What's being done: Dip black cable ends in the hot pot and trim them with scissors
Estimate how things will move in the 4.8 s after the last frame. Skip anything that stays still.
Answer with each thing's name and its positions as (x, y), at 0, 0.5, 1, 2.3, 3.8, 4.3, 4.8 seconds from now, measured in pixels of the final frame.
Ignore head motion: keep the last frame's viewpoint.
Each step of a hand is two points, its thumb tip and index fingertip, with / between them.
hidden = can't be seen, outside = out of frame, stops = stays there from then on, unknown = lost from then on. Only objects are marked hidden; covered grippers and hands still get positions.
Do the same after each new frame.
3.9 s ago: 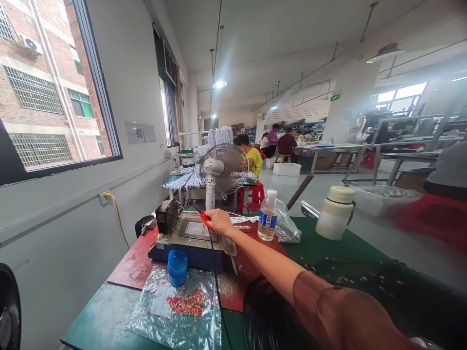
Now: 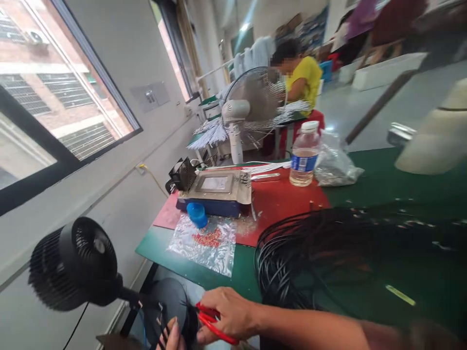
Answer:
red-handled scissors: (210, 320) (211, 328) (212, 314) (213, 308) (213, 307) (212, 311) (210, 336)
bunch of black cables: hidden (171, 327) (176, 323) (189, 318) (188, 314) (186, 321) (186, 328)
right hand: (201, 345)/(216, 325) (201, 345)/(224, 334) (200, 323)/(217, 332) (198, 310)/(214, 336) (200, 322)/(217, 330) (198, 322)/(209, 326) (200, 335)/(207, 339)

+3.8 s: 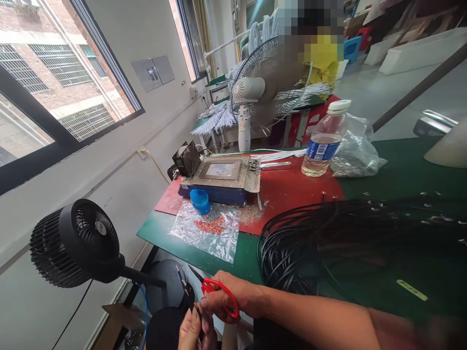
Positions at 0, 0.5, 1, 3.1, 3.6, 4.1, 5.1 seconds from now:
red-handled scissors: (215, 291) (214, 294) (211, 317) (204, 186) (201, 192) (219, 159) (218, 161)
bunch of black cables: (190, 297) (187, 302) (187, 308) hidden hidden hidden hidden
single black cable: hidden hidden hidden (222, 229) (214, 233) (239, 214) (236, 210)
right hand: (201, 305)/(218, 312) (199, 304)/(210, 308) (201, 316)/(207, 319) (198, 188)/(203, 194) (200, 191)/(203, 197) (211, 159)/(217, 164) (213, 160)/(218, 164)

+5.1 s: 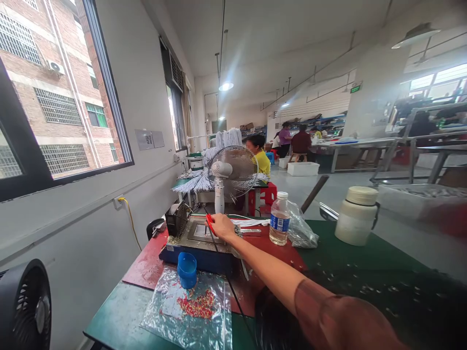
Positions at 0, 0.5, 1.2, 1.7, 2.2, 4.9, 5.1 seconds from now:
red-handled scissors: (210, 223) (209, 222) (209, 222) (209, 222) (209, 221) outside outside
left hand: (153, 232)/(162, 226) (156, 236)/(165, 230) (156, 289)/(170, 278) (160, 250)/(168, 245) (159, 239)/(164, 236) outside outside
right hand: (206, 221)/(209, 226) (206, 222)/(209, 225) (207, 222)/(209, 226) (207, 222)/(208, 226) (206, 221)/(208, 225) outside outside

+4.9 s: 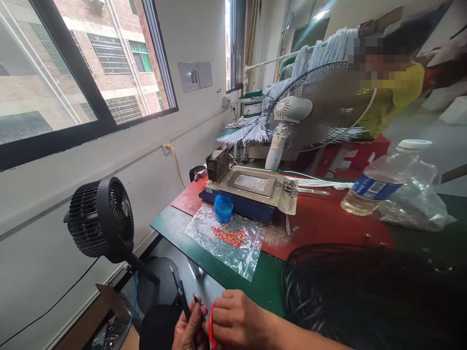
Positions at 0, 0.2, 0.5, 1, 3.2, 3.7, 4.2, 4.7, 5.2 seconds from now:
red-handled scissors: (212, 325) (222, 316) (221, 320) (223, 317) outside (222, 290) (227, 293) (221, 316) (221, 313)
bunch of black cables: (185, 306) (180, 307) (179, 307) (178, 308) hidden (190, 319) (198, 308) (178, 306) (182, 303)
right hand: (209, 335)/(217, 335) (207, 333)/(216, 324) (211, 339)/(219, 347) (211, 327)/(218, 345) (452, 269)/outside (210, 310)/(203, 305) (213, 294)/(216, 300) (207, 329)/(230, 322) (212, 315)/(235, 318)

